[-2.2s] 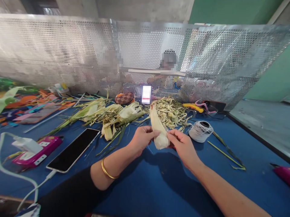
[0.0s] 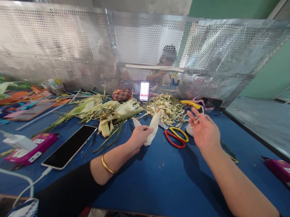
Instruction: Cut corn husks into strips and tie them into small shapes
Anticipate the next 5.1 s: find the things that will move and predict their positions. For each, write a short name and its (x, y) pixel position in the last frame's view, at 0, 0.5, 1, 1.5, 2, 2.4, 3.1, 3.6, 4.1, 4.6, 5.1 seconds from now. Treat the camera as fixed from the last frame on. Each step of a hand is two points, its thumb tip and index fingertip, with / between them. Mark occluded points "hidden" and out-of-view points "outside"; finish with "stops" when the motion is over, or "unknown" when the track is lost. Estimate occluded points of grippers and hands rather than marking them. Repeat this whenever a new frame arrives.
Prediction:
pale yellow corn husk with brown tip: (154, 127) (158, 131) (167, 134) (170, 126) (179, 120) (165, 147) (160, 164) (161, 169) (159, 166) (164, 168) (163, 163)
left hand: (155, 129)/(153, 133) (160, 132)/(157, 138) (166, 139)/(161, 143) (159, 133)/(155, 136) (151, 122)/(153, 123) (163, 126)/(159, 131) (165, 132)/(164, 138) (164, 134)/(164, 140) (163, 132)/(163, 139) stops
right hand: (198, 114)/(198, 118) (177, 121)/(178, 116) (183, 118)/(182, 121) (191, 116)/(194, 110) (182, 124)/(179, 126) (161, 136)/(162, 140) (163, 134)/(167, 136) (164, 133)/(166, 136) (165, 134)/(166, 134) (163, 135)/(165, 139) (163, 133)/(165, 136)

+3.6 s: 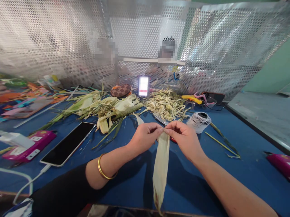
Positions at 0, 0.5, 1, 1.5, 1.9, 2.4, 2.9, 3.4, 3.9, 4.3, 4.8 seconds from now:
pale yellow corn husk with brown tip: (161, 166) (158, 162) (164, 164) (162, 160) (158, 156) (159, 152) (159, 152) (159, 149) (159, 144) (155, 132) (139, 119)
left hand: (164, 130)/(164, 136) (163, 128)/(163, 135) (162, 127)/(160, 136) (163, 126)/(161, 134) (159, 124)/(157, 134) (161, 126)/(157, 135) (159, 125)/(156, 135) (157, 123)/(154, 132) (152, 119)/(150, 127) (141, 113)/(142, 120) (130, 107)/(131, 113)
right hand: (164, 129)/(166, 132) (164, 130)/(166, 130) (163, 131)/(165, 135) (162, 129)/(165, 132) (160, 133)/(163, 131) (163, 130)/(166, 135) (161, 132)/(167, 138) (159, 134)/(161, 138) (163, 132)/(164, 134) (183, 133)/(181, 133) (243, 112)/(245, 113)

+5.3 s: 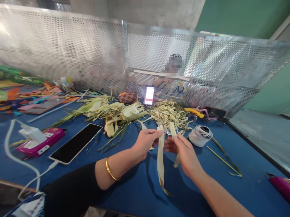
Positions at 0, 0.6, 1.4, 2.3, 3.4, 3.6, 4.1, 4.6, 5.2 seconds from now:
pale yellow corn husk with brown tip: (161, 158) (166, 151) (138, 104) (146, 139) (134, 133) (133, 131) (140, 141) (140, 141) (144, 148)
thin whitish corn husk: (144, 127) (144, 127) (144, 127) (159, 128) (141, 113) (139, 110) (154, 126) (153, 128) (159, 145)
thin corn husk scrap: hidden hidden hidden (148, 157) (150, 170) (160, 136) hidden hidden hidden
left hand: (165, 131)/(164, 139) (170, 135)/(166, 135) (141, 105)/(144, 111) (160, 124)/(156, 128) (141, 110)/(136, 113) (138, 109)/(134, 111) (152, 121)/(146, 125) (152, 119)/(145, 123) (163, 130)/(156, 130)
right hand: (171, 135)/(169, 140) (162, 140)/(161, 151) (161, 144)/(163, 156) (177, 130)/(177, 123) (153, 157)/(148, 160) (167, 130)/(161, 130) (160, 131)/(158, 134) (155, 142)/(156, 150) (167, 132)/(162, 134)

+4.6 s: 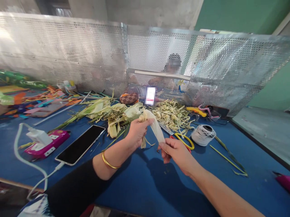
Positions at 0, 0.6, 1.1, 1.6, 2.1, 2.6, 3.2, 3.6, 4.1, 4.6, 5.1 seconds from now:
pale yellow corn husk with brown tip: (143, 142) (147, 148) (151, 154) (159, 130) (161, 131) (162, 131) (162, 129) (161, 130) (158, 127) (159, 128) (156, 126)
thin whitish corn husk: (156, 128) (162, 145) (168, 156) (169, 158) (170, 159) (170, 160) (170, 159) (169, 162) (168, 160) (169, 158) (172, 154)
left hand: (154, 119)/(147, 123) (165, 130)/(159, 130) (175, 142)/(170, 140) (170, 136)/(168, 138) (171, 135)/(169, 139) (171, 135)/(169, 140) (171, 133)/(163, 141) (171, 133)/(163, 141) (169, 130)/(162, 138) (171, 132)/(162, 139) (168, 129)/(160, 135)
right hand: (158, 142)/(159, 150) (169, 132)/(165, 134) (171, 134)/(172, 130) (169, 134)/(169, 135) (170, 133)/(171, 138) (171, 135)/(172, 139) (172, 133)/(172, 138) (170, 134)/(171, 138) (169, 134)/(171, 137) (172, 133)/(174, 135) (175, 131)/(176, 132)

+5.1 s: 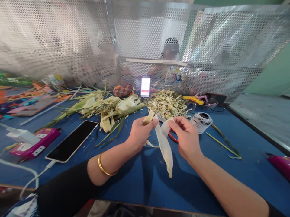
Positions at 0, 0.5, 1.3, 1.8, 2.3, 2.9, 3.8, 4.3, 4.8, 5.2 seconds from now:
pale yellow corn husk with brown tip: (149, 118) (153, 120) (148, 114) (135, 108) (142, 114) (154, 122) (153, 122) (149, 144) (153, 149) (147, 144)
thin whitish corn husk: (165, 145) (163, 145) (154, 129) (150, 128) (132, 114) (162, 135) (162, 140) (161, 126) (171, 138) (160, 126)
left hand: (162, 119)/(154, 127) (165, 122)/(158, 129) (157, 117)/(153, 123) (144, 109)/(141, 114) unknown
right hand: (169, 121)/(170, 123) (162, 125)/(164, 128) (168, 124)/(168, 126) (168, 148)/(163, 148) (178, 207)/(177, 214) (165, 126)/(165, 131) (158, 131)/(157, 139) (160, 131)/(161, 140) (163, 128)/(168, 141) (161, 127)/(163, 140)

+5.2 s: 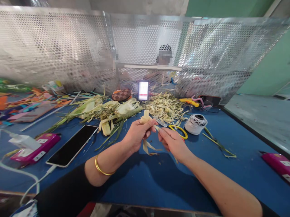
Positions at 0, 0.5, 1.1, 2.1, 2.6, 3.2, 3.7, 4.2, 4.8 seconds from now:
pale yellow corn husk with brown tip: (145, 146) (135, 132) (146, 149) (144, 162) (145, 159) (145, 159) (146, 159) (132, 135) (143, 157)
thin whitish corn husk: (157, 128) (153, 120) (161, 129) (163, 146) (161, 141) (160, 125) (158, 126) (153, 118) (166, 142)
left hand: (157, 118)/(156, 125) (137, 106)/(136, 111) (161, 124)/(157, 131) (167, 130)/(163, 138) (163, 127)/(160, 136) (161, 127)/(160, 134) (162, 125)/(158, 134) (138, 108)/(137, 111) (159, 123)/(155, 133)
right hand: (158, 129)/(161, 141) (178, 114)/(179, 125) (161, 130)/(160, 137) (167, 125)/(166, 130) (165, 126)/(162, 134) (162, 129)/(163, 140) (159, 131)/(159, 141) (168, 123)/(173, 133) (162, 127)/(159, 122)

